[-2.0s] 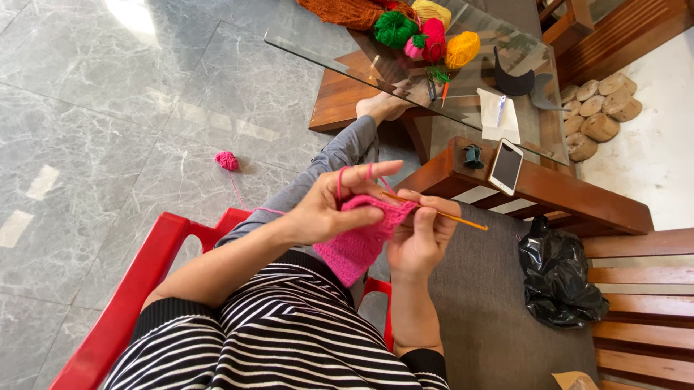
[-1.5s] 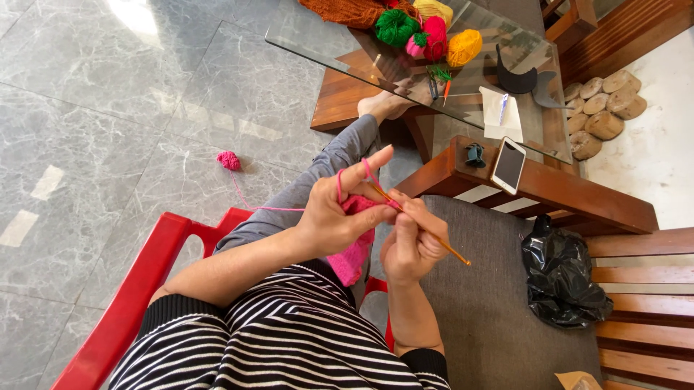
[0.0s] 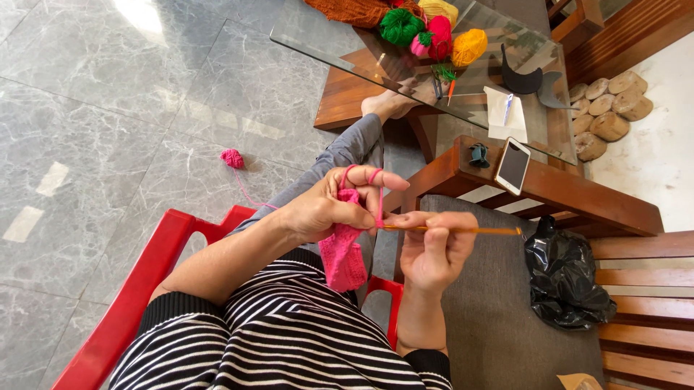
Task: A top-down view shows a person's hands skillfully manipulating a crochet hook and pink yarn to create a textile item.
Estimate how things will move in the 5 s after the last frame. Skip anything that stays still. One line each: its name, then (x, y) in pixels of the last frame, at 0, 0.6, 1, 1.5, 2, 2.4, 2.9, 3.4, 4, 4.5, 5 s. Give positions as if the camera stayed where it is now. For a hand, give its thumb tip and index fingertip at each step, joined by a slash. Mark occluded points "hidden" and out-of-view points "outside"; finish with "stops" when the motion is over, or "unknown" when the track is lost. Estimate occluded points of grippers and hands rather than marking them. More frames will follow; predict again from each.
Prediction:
orange crochet hook: (450, 230) (449, 216) (440, 241) (452, 211) (453, 223) (440, 237) (409, 245) (436, 261) (424, 221) (450, 222) (447, 237)
pink crocheted piece: (345, 243) (361, 238) (364, 241) (356, 239) (352, 238) (349, 234) (357, 234) (351, 240) (357, 240) (370, 245) (366, 245)
left hand: (375, 222)/(399, 181) (395, 219)/(402, 169) (402, 223)/(405, 160) (388, 224)/(398, 180) (384, 215)/(393, 182) (380, 199)/(394, 183) (395, 216)/(397, 159) (389, 216)/(394, 187) (392, 223)/(405, 181) (382, 187)/(356, 196) (406, 227)/(399, 147)
right hand: (444, 230)/(436, 226) (440, 213)/(437, 209) (430, 224)/(417, 214) (450, 212)/(441, 209) (436, 218)/(431, 215) (414, 219)/(411, 215) (397, 223)/(398, 226) (423, 253)/(418, 244) (408, 212)/(406, 212) (451, 226)/(440, 223) (430, 228)/(430, 223)

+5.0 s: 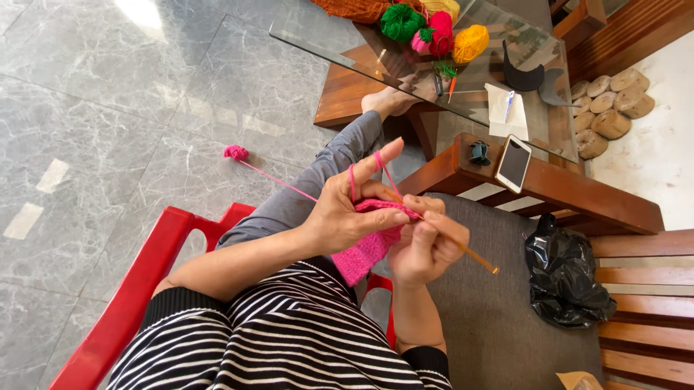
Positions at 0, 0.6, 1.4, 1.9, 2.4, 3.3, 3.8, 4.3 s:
orange crochet hook: (447, 235) (421, 218) (432, 206) (424, 226) (415, 233) (421, 237) (447, 236) (446, 237)
pink crocheted piece: (365, 243) (356, 240) (343, 245) (358, 244) (361, 242) (361, 242) (352, 240) (343, 242)
left hand: (406, 225)/(398, 144) (391, 217)/(388, 145) (371, 222)/(390, 194) (391, 219)/(399, 159) (396, 222)/(398, 155) (395, 217)/(403, 183) (385, 218)/(388, 188) (374, 223)/(381, 204)
right hand: (430, 226)/(430, 220) (406, 211)/(405, 207) (429, 209)/(421, 205) (415, 217)/(413, 209) (402, 222)/(405, 222) (402, 222)/(405, 222) (429, 228)/(423, 220) (432, 233)/(427, 226)

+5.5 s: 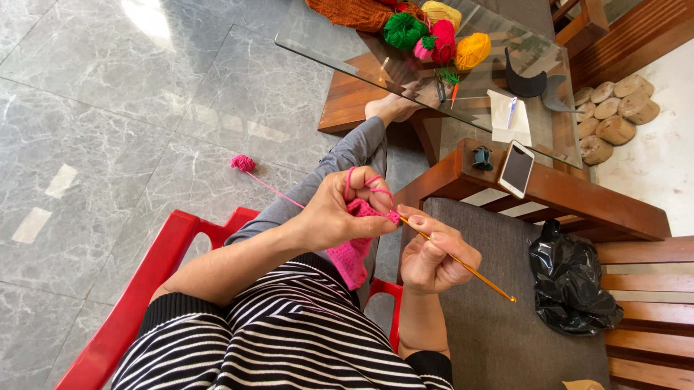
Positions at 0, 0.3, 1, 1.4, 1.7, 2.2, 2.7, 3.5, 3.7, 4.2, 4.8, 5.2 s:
orange crochet hook: (454, 258) (450, 269) (451, 259) (440, 272) (446, 267) (449, 258) (450, 263) (441, 247) (443, 241) (441, 233) (440, 227) (443, 220)
pink crocheted piece: (351, 246) (353, 246) (345, 250) (349, 247) (347, 249) (350, 247) (337, 245) (325, 246) (325, 249) (326, 244) (326, 242) (345, 242)
left hand: (394, 229)/(390, 202) (395, 231)/(388, 204) (381, 239)/(375, 210) (387, 228)/(372, 205) (381, 232)/(369, 205) (379, 224)/(372, 213) (380, 233)/(369, 211) (362, 227)/(366, 205) (361, 231)/(367, 208) (366, 228)/(363, 205) (366, 223)/(363, 201) (382, 225)/(385, 173)
right hand: (440, 250)/(439, 243) (435, 259)/(435, 251) (438, 258)/(431, 251) (427, 263)/(428, 255) (433, 264)/(432, 256) (434, 248)/(432, 248) (430, 255)/(428, 251) (422, 244)/(419, 239) (430, 244)/(425, 238) (426, 232)/(422, 228) (426, 227)/(422, 223) (436, 223)/(429, 218)

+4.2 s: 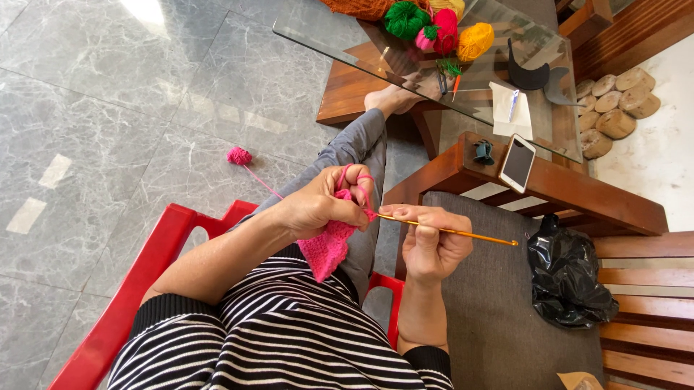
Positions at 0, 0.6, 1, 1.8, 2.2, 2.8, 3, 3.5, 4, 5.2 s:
orange crochet hook: (445, 229) (444, 222) (446, 215) (388, 193) (365, 175) (377, 187) (384, 177) (392, 180) (388, 179) (377, 215)
pink crocheted piece: (326, 239) (326, 237) (346, 237) (321, 217) (305, 195) (302, 209) (300, 206) stops
left hand: (368, 223)/(364, 200) (368, 218)/(365, 196) (384, 221)/(387, 167) (362, 189)/(351, 121) (350, 166)/(342, 109) (339, 187)/(353, 134) (330, 192)/(345, 128) (327, 186)/(347, 141) (327, 185)/(345, 143) (333, 187)/(347, 141)
right hand: (429, 228)/(425, 224) (429, 223)/(425, 219) (439, 219)/(432, 214) (377, 187)/(380, 185) (353, 165)/(354, 163) (381, 189)/(379, 186) (376, 178)/(373, 178) (382, 178)/(379, 179) (373, 177)/(370, 178) (361, 206)/(363, 203)

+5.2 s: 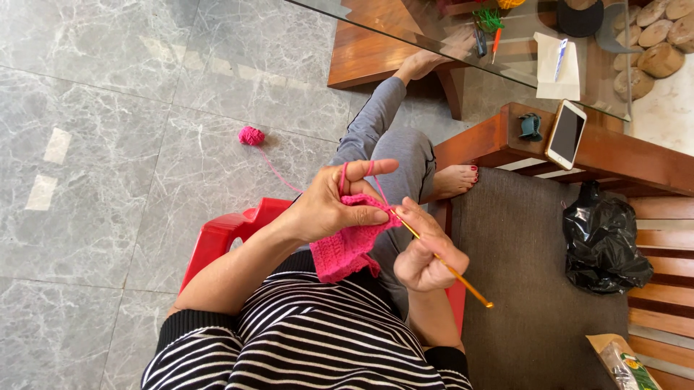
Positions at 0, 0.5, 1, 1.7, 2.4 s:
orange crochet hook: (440, 258) (428, 224) (451, 226) (419, 236) (455, 250)
pink crocheted piece: (348, 239) (356, 244) (369, 239) (364, 242) (359, 241)
left hand: (386, 222)/(396, 164) (396, 229)/(407, 173) (370, 209)/(378, 138) (401, 219)/(383, 147) (393, 225)/(396, 158)
right hand: (423, 249)/(422, 240) (413, 220)/(412, 216) (449, 228)/(442, 227) (400, 221)/(400, 223) (443, 240)/(439, 237)

